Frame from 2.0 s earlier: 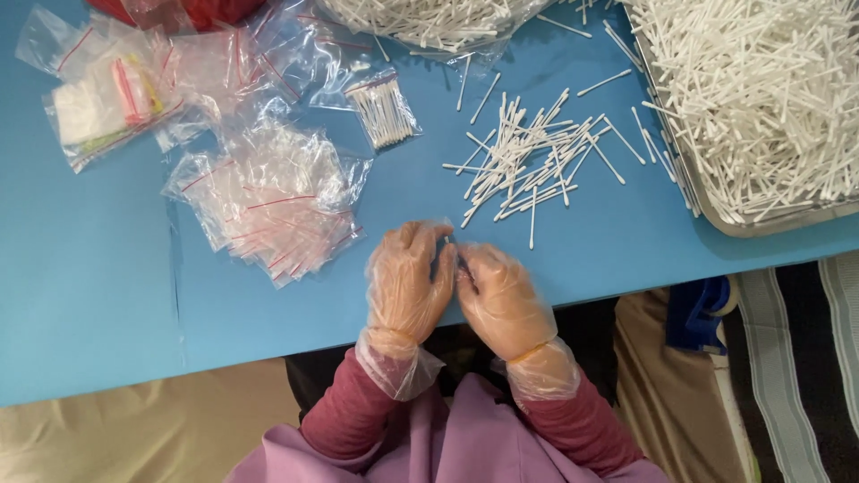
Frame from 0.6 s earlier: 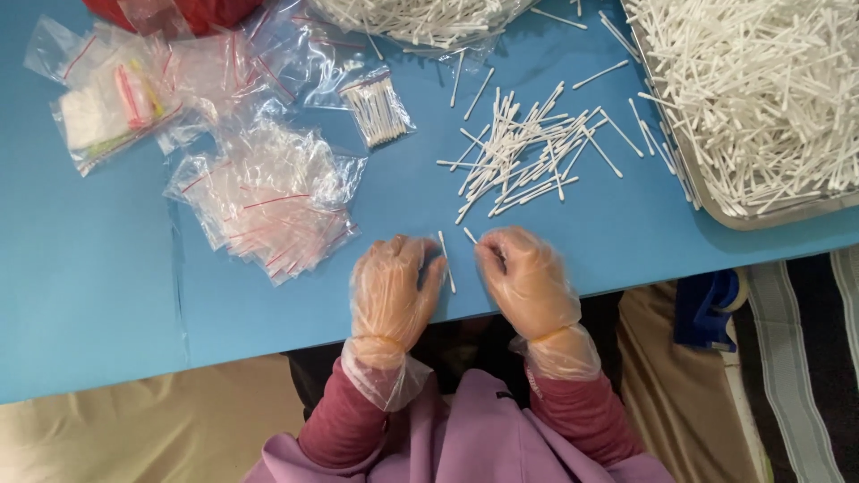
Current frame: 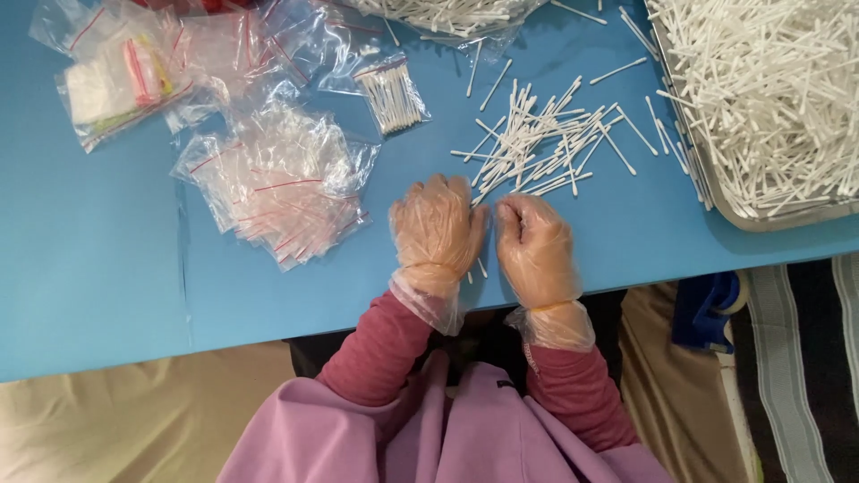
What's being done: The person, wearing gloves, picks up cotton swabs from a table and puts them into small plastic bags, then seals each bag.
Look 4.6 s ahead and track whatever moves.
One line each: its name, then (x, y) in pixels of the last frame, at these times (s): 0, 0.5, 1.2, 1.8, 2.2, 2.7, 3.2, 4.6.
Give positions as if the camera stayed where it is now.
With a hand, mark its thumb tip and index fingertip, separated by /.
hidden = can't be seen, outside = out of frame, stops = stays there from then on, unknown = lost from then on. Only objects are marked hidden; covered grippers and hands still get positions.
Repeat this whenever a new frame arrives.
white cotton swab: (489, 186) (487, 189) (519, 224) (470, 245) (480, 247) (480, 247) (480, 247) hidden
white cotton swab: hidden hidden hidden (490, 180) (490, 180) (487, 177) (515, 220) hidden
left hand: (482, 209)/(458, 206) (470, 192)/(450, 205) (458, 239)/(457, 235) (462, 258)/(460, 258) (480, 202)/(465, 196) (464, 194)/(446, 206) (474, 240)/(461, 242) (480, 176)/(467, 177)
right hand: (502, 209)/(497, 211) (523, 206)/(517, 188) (515, 233)/(512, 225) (474, 248)/(468, 247) (500, 203)/(491, 193) (511, 200)/(505, 193) (509, 219)/(502, 216) (506, 197)/(500, 172)

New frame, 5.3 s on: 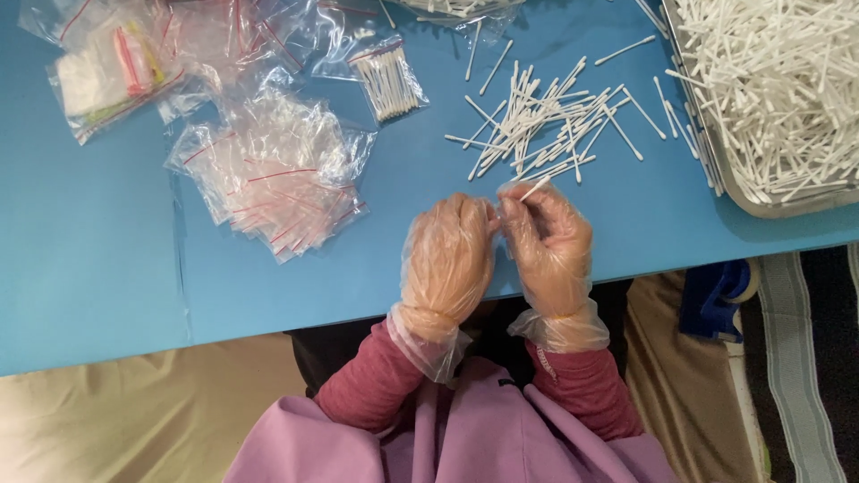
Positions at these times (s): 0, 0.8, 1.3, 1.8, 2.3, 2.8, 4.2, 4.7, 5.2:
white cotton swab: (523, 197) (478, 227) (504, 209) (504, 209) (504, 209) (490, 215) hidden hidden hidden
white cotton swab: hidden hidden hidden (491, 154) (513, 201) (497, 212) hidden hidden hidden
white cotton swab: hidden hidden hidden hidden hidden hidden (529, 166) (531, 197) (487, 227)
left hand: (508, 217)/(485, 226) (453, 236)/(444, 224) (456, 139)/(453, 134) (460, 148)/(452, 155) (457, 227)/(448, 209) (465, 248)/(456, 232) (510, 179)/(490, 178) (517, 218)/(496, 224) (475, 248)/(459, 244)
right hand: (504, 201)/(504, 199) (476, 237)/(481, 222) (516, 159)/(508, 139) (499, 158)/(493, 148) (519, 214)/(518, 214) (495, 219)/(499, 219) (541, 177)/(536, 163) (529, 204)/(528, 199) (486, 235)/(489, 231)

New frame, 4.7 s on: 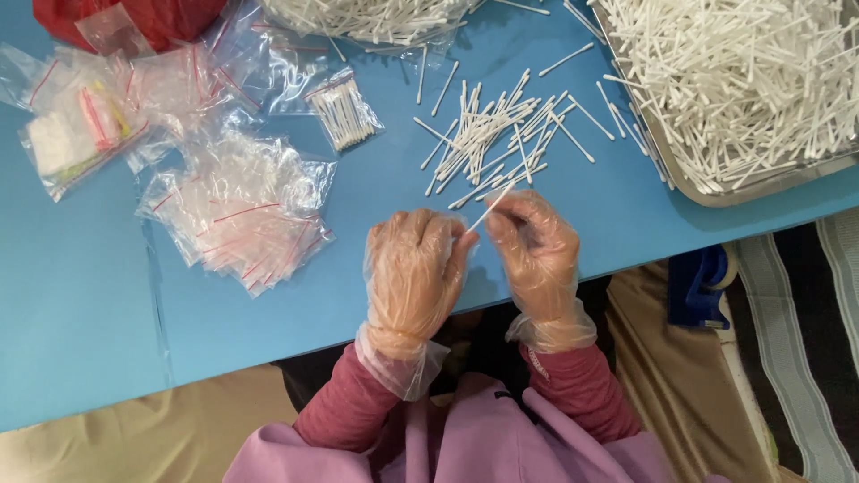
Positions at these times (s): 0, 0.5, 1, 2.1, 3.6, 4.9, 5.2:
white cotton swab: (490, 208) (455, 239) hidden hidden hidden hidden hidden
white cotton swab: hidden hidden (490, 185) (503, 219) hidden hidden hidden
white cotton swab: hidden hidden hidden (471, 217) (498, 215) hidden hidden
left hand: (479, 229)/(458, 237) (443, 261)/(427, 258) (462, 198)/(454, 195) (463, 239)/(456, 231) (478, 214)/(474, 224) (432, 259)/(424, 241) (452, 241)/(443, 228)
right hand: (488, 215)/(488, 209) (455, 247)/(458, 243) (499, 204)/(492, 183) (495, 218)/(490, 221) (490, 218)/(492, 213) (452, 239)/(450, 238) (497, 227)/(489, 221)

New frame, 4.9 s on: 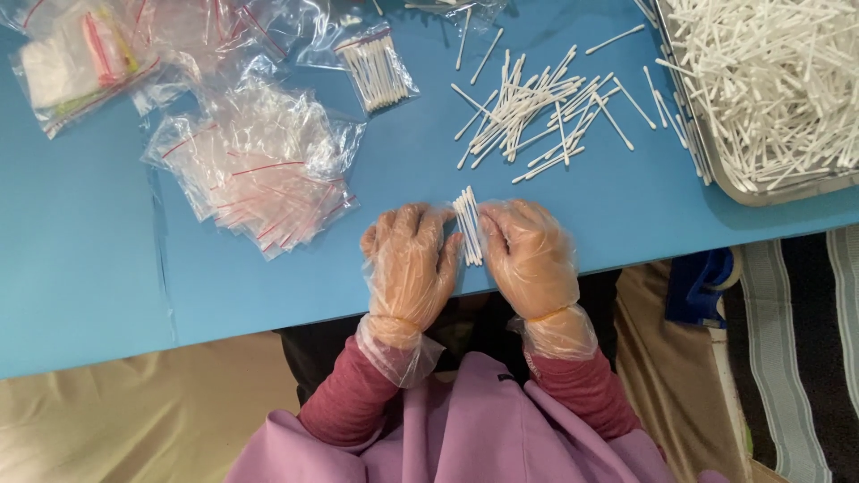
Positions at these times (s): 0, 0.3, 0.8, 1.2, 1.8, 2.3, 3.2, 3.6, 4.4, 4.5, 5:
white cotton swab: hidden hidden hidden (520, 167) (525, 215) (475, 225) hidden hidden hidden hidden hidden
white cotton swab: hidden hidden hidden hidden hidden hidden (542, 127) (549, 185) (486, 211) hidden hidden
left hand: (459, 236)/(452, 217) (482, 219)/(473, 205) (517, 159)/(517, 165) (483, 178)/(479, 187) (487, 234)/(471, 234) (453, 206)/(439, 186) (504, 131)/(510, 140) (526, 195)/(508, 204) (470, 207)/(459, 197) (486, 190)/(475, 181) (491, 144)/(495, 150)
right hand: (483, 216)/(480, 215) (530, 208)/(522, 201) (550, 187)/(539, 162) (552, 193)/(553, 166) (504, 224)/(503, 219) (473, 227)/(484, 218) (556, 164)/(553, 152) (541, 191)/(538, 184) (500, 206)/(503, 201) (524, 188)/(523, 178) (538, 160)/(535, 140)

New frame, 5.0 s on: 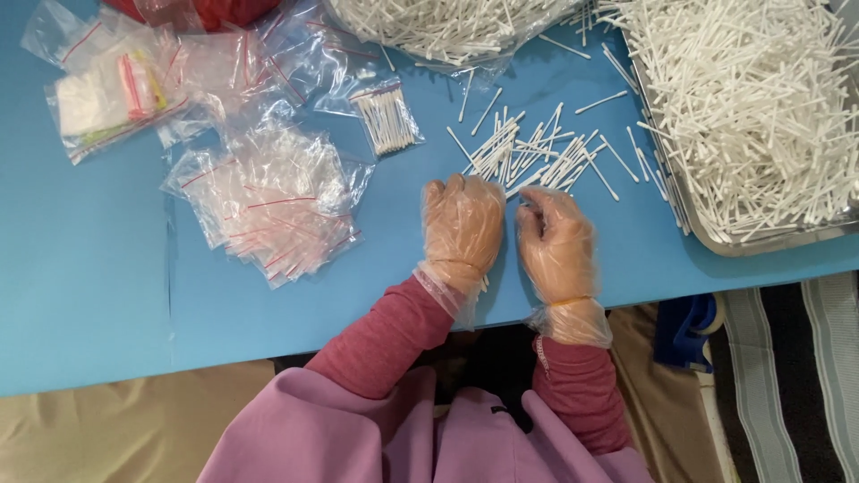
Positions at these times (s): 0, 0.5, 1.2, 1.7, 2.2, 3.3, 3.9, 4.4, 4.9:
white cotton swab: (523, 184) (518, 221) (476, 260) hidden hidden hidden hidden hidden hidden
white cotton swab: hidden hidden (493, 209) (493, 209) (517, 196) (487, 262) stops
white cotton swab: hidden hidden hidden hidden hidden hidden (490, 193) (496, 209) (525, 228)
left hand: (482, 195)/(486, 200) (497, 239)/(480, 246) (450, 274)/(442, 273) (488, 227)/(473, 222) (480, 217)/(476, 228) (449, 261)/(439, 256) (463, 208)/(458, 213) (477, 216)/(457, 229) (470, 261)/(456, 258)
right hand: (525, 210)/(522, 193) (527, 234)/(522, 226) (479, 268)/(479, 261) (513, 228)/(507, 221) (514, 230)/(510, 220) (495, 249)/(490, 241) (499, 218)/(489, 205) (506, 230)/(504, 210) (518, 239)/(509, 230)

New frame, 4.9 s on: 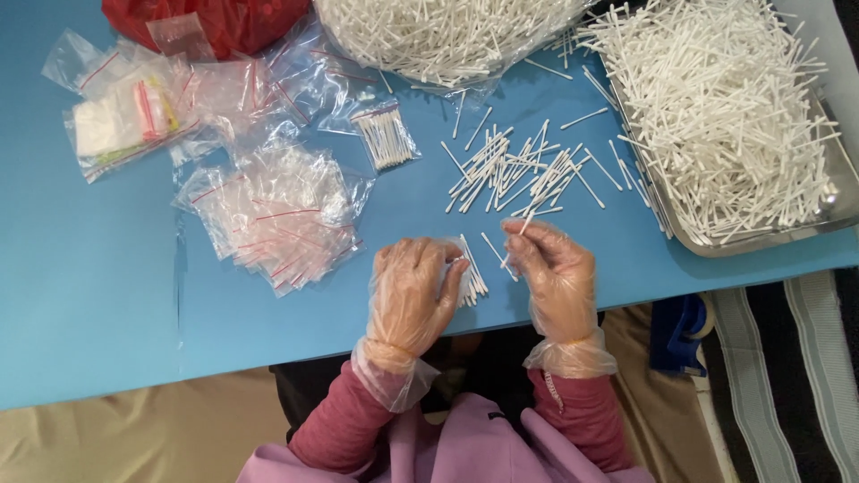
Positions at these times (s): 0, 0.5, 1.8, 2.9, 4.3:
white cotton swab: (522, 231) (492, 253) hidden hidden hidden
white cotton swab: hidden hidden (533, 198) (539, 241) hidden
left hand: (472, 260)/(459, 258) (456, 278)/(445, 275) (505, 204)/(504, 210) (522, 251)/(492, 258) (448, 206)/(437, 210)
right hand: (516, 240)/(508, 232) (488, 252)/(488, 248) (535, 219)/(535, 204) (513, 249)/(507, 242) (476, 223)/(468, 190)

